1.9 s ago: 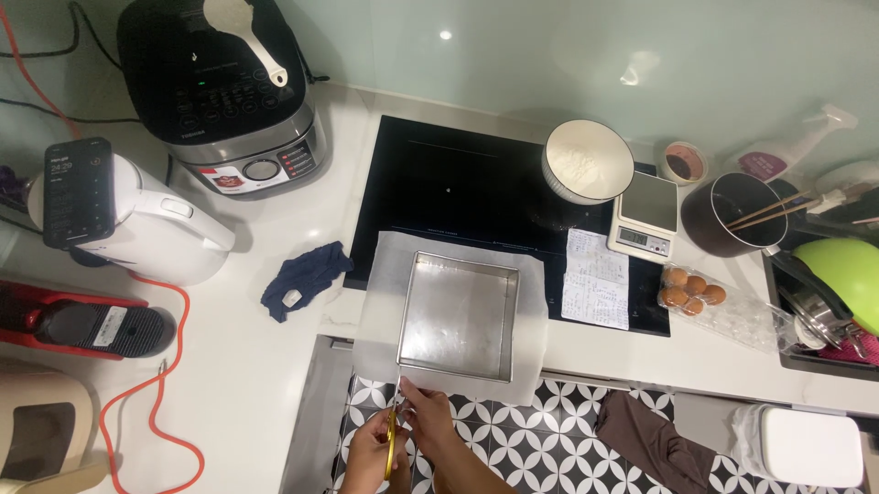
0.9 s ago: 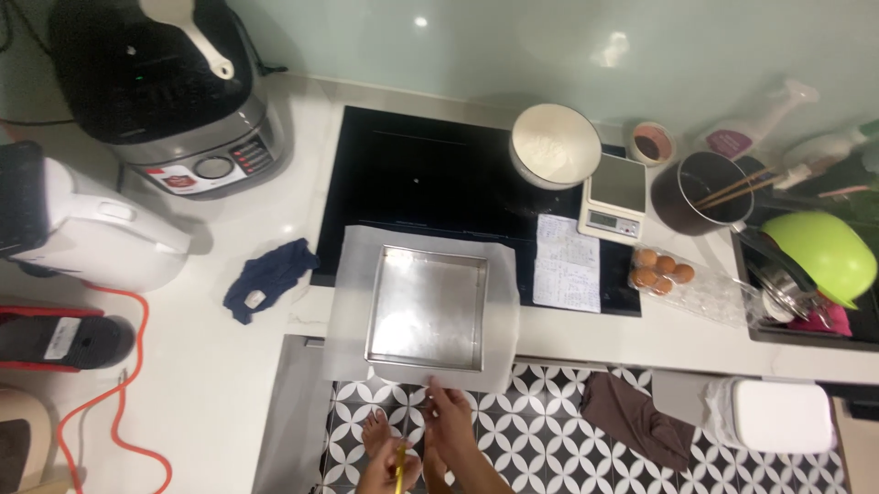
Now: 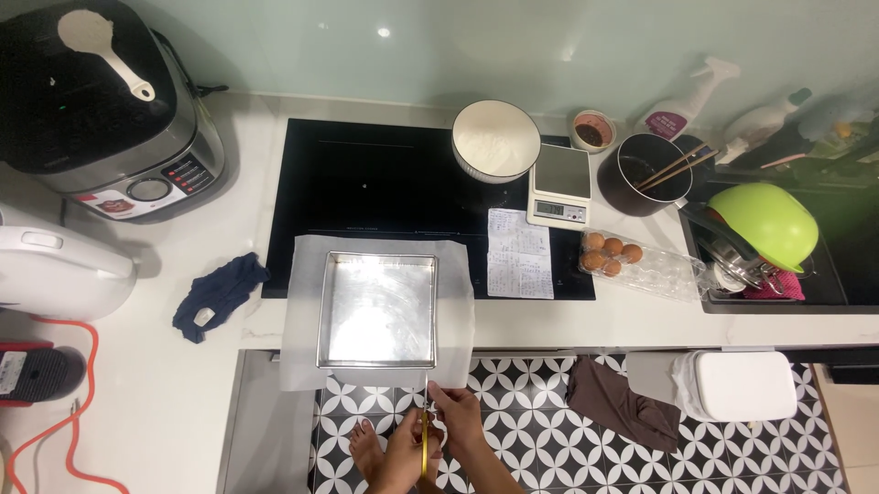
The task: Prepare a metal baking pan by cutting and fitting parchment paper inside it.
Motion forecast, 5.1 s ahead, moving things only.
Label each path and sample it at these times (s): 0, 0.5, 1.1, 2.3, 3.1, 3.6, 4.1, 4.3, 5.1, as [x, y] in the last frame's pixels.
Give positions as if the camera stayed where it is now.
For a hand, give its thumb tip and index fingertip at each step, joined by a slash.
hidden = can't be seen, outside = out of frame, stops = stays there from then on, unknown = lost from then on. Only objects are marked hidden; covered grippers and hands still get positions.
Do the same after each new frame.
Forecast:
yellow-handled scissors: [424, 429] [421, 449] [87, 425] [94, 347] [94, 347] [94, 347] [110, 380] [125, 410] [340, 452]
white parchment paper sheet: [379, 313] [378, 314] [378, 330] [371, 318] [373, 316] [379, 324] [379, 324] [379, 324] [396, 331]
left hand: [436, 439]/[437, 420] [427, 451]/[416, 441] [179, 406]/[150, 401] [324, 292]/[318, 298] [422, 309]/[415, 309] [336, 317]/[349, 299] [148, 415]/[111, 409] [168, 437]/[133, 421] [361, 457]/[361, 433]
right hand: [432, 385]/[432, 391] [440, 383]/[438, 386] [454, 381]/[457, 375] [438, 314]/[437, 324] [308, 373]/[319, 339] unknown

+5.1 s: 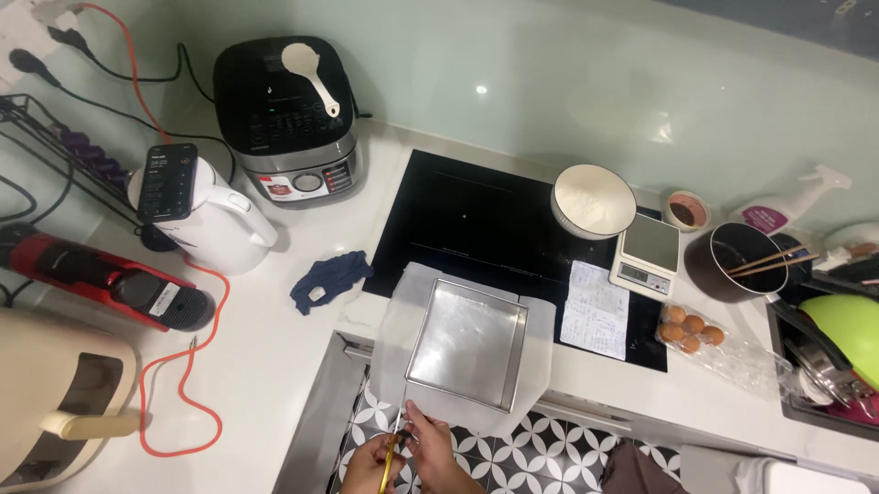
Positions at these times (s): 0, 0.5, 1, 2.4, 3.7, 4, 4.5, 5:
yellow-handled scissors: [393, 446] [391, 443] [388, 439] [442, 490] [466, 472] [466, 468] [233, 368] [205, 313]
square metal baking pan: [467, 344] [467, 344] [467, 344] [467, 344] [467, 344] [467, 344] [467, 344] [433, 348]
white parchment paper sheet: [463, 349] [460, 350] [458, 349] [445, 344] [447, 348] [448, 348] [435, 349] [435, 349]
left hand: [401, 466]/[403, 444] [401, 461]/[403, 438] [404, 456]/[406, 438] outside/[453, 482] [470, 485]/[471, 466] [473, 486]/[472, 472] [260, 394]/[219, 390] unknown
right hand: [412, 405]/[410, 412] [410, 404]/[410, 413] [408, 404]/[405, 417] [494, 427]/[490, 434] [479, 430]/[478, 441] [479, 431]/[477, 443] [497, 438]/[507, 443] [476, 387]/[497, 374]

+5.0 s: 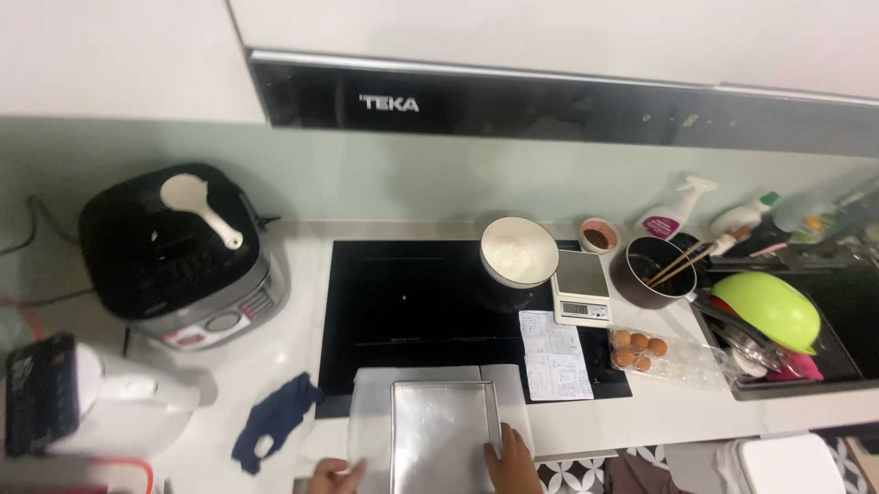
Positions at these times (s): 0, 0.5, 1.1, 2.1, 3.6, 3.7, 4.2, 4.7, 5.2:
square metal baking pan: [444, 438] [444, 375] [424, 344] stops
white parchment paper sheet: [438, 434] [343, 355] [391, 307] [412, 340] [405, 345] [405, 346] [406, 341] [412, 341] [416, 343]
right hand: [487, 444]/[502, 421] [484, 379]/[487, 367] [416, 326]/[394, 337] [467, 287]/[471, 276] [431, 289]/[433, 280] [431, 290]/[431, 281] [418, 297]/[418, 292] [414, 311]/[413, 307] [419, 308]/[420, 305]

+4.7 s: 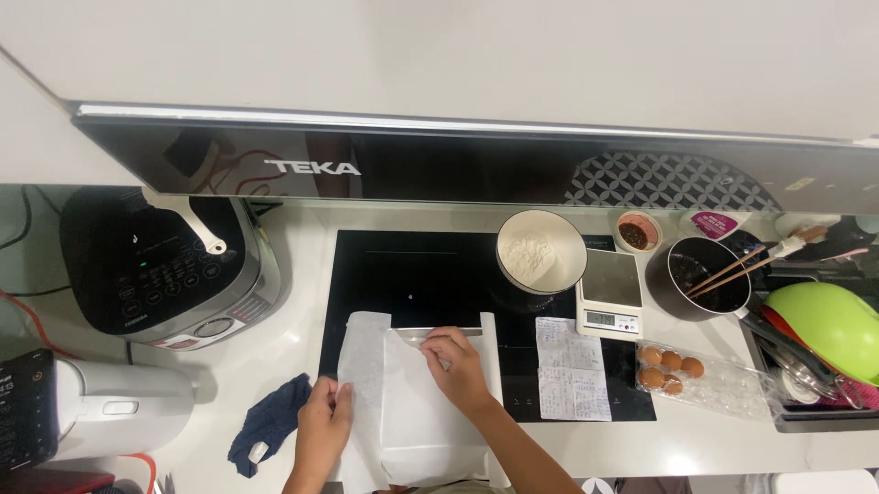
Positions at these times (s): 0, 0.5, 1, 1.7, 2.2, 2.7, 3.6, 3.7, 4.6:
white parchment paper sheet: [418, 402] [421, 404] [420, 402] [420, 401] [421, 402] [425, 398] [417, 406] [416, 401] [439, 394]
left hand: [348, 386]/[342, 398] [361, 369]/[358, 376] [369, 342]/[365, 344] [369, 336]/[376, 328] [405, 346]/[396, 342] [390, 336]/[401, 331] [393, 327]/[381, 326] [391, 325]/[372, 326] [393, 322]/[383, 319]
right hand: [425, 351]/[424, 347] [430, 348]/[431, 346] [432, 349]/[432, 348] [430, 343]/[431, 341] [425, 339]/[429, 337] [507, 321]/[495, 322] [502, 404]/[476, 347] [498, 419]/[471, 361] [519, 410]/[516, 388]

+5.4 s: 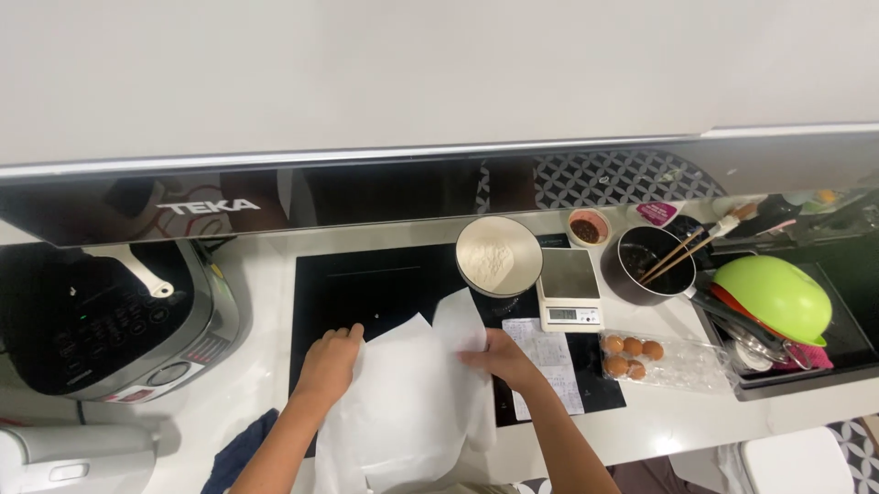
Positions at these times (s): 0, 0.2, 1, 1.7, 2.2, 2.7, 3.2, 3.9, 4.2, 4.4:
white parchment paper sheet: [405, 401] [408, 404] [411, 415] [412, 416] [413, 420] [409, 418] [408, 414] [409, 401] stops
left hand: [337, 357]/[358, 329] [335, 361]/[352, 350] [340, 375]/[375, 352] [348, 371]/[375, 352] [336, 380]/[361, 359] [345, 361]/[358, 345] [354, 354]/[358, 354] [356, 344]/[356, 343] [347, 379]/[354, 349] [329, 459]/[365, 432]
right hand: [459, 358]/[459, 345] [464, 360]/[465, 348] [461, 350]/[458, 336] [459, 337]/[457, 331] [454, 349]/[434, 346] [420, 347]/[409, 327] [409, 487]/[402, 424] [408, 479]/[385, 455] [393, 483]/[379, 456] [390, 480]/[381, 457]

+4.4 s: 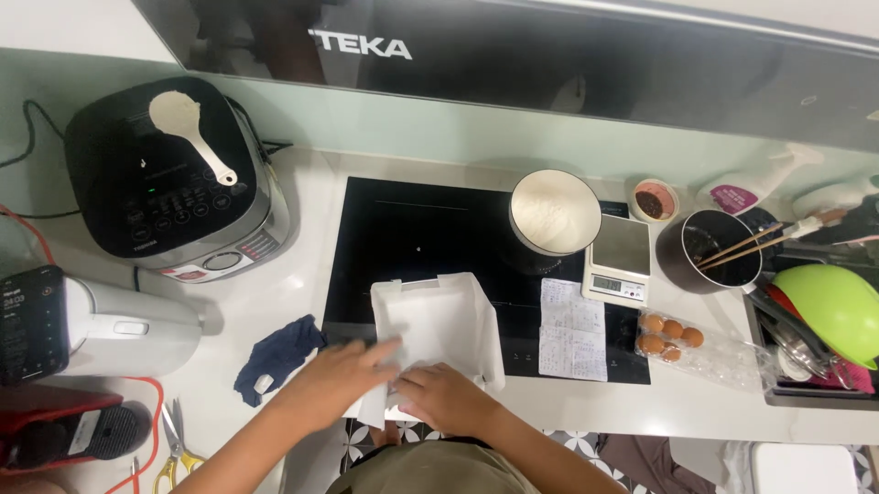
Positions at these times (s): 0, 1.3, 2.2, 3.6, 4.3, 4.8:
left hand: [352, 380]/[389, 363] [372, 415]/[377, 393] [392, 427]/[400, 385] [450, 434]/[468, 380] [440, 404]/[458, 392] [480, 418]/[465, 389]
right hand: [404, 412]/[398, 390] [411, 387]/[400, 368] [490, 346]/[504, 312] [510, 384]/[480, 375] [510, 402]/[487, 401] [505, 402]/[482, 391]

